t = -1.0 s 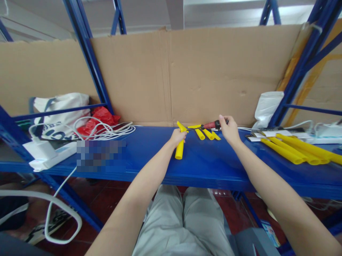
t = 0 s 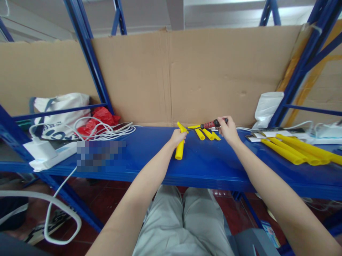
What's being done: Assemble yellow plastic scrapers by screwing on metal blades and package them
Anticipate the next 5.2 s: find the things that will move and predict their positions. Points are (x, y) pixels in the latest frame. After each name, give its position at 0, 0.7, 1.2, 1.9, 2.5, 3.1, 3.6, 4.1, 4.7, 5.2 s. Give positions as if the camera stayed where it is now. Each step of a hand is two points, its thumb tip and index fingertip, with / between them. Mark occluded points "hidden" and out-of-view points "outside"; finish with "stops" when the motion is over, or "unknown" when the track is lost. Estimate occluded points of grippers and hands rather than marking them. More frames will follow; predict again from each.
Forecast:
yellow plastic scraper: (181, 142) (181, 141) (180, 141) (180, 141) (180, 141) (182, 141) (183, 141) (185, 142) stops
red and black screwdriver: (209, 125) (209, 125) (209, 125) (208, 125) (209, 125) (213, 123) (204, 132) (193, 143) stops
left hand: (186, 135)/(187, 134) (186, 134)/(186, 134) (185, 134)/(186, 134) (185, 134)/(186, 133) (186, 134)/(186, 134) (187, 134)/(188, 134) (187, 134)/(188, 134) (192, 136)/(192, 136) (197, 139)/(197, 139) (197, 140)/(197, 139)

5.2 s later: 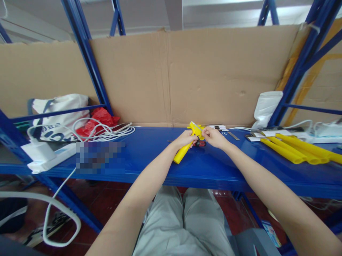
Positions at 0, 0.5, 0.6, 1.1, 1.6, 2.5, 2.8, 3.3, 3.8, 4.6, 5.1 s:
left hand: (197, 140)/(197, 139) (191, 136)/(191, 135) (191, 136)/(191, 134) (191, 136)/(191, 135) (193, 136)/(193, 135) (199, 137)/(200, 136) (198, 135)/(199, 134) (188, 133)/(188, 129) (189, 135)/(189, 131) (188, 134)/(184, 128) (188, 135)/(183, 128)
right hand: (203, 134)/(203, 135) (210, 129)/(209, 130) (218, 127)/(217, 128) (230, 133)/(227, 133) (228, 133)/(225, 132) (204, 125)/(198, 130) (205, 125)/(200, 129) (231, 126)/(223, 129) (231, 125)/(223, 128) unknown

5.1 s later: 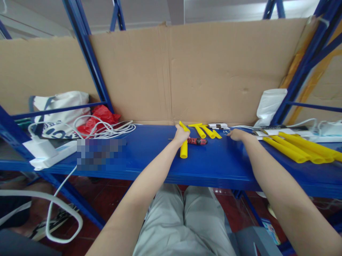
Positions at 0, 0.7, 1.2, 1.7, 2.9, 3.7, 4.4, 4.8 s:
red and black screwdriver: (193, 141) (193, 141) (193, 141) (193, 141) (206, 127) (208, 119) (207, 119) (210, 118)

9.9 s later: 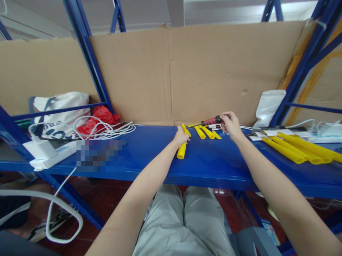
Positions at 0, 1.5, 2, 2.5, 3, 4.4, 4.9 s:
red and black screwdriver: (211, 121) hidden (211, 122) (212, 122) (212, 120) (215, 123) (201, 136)

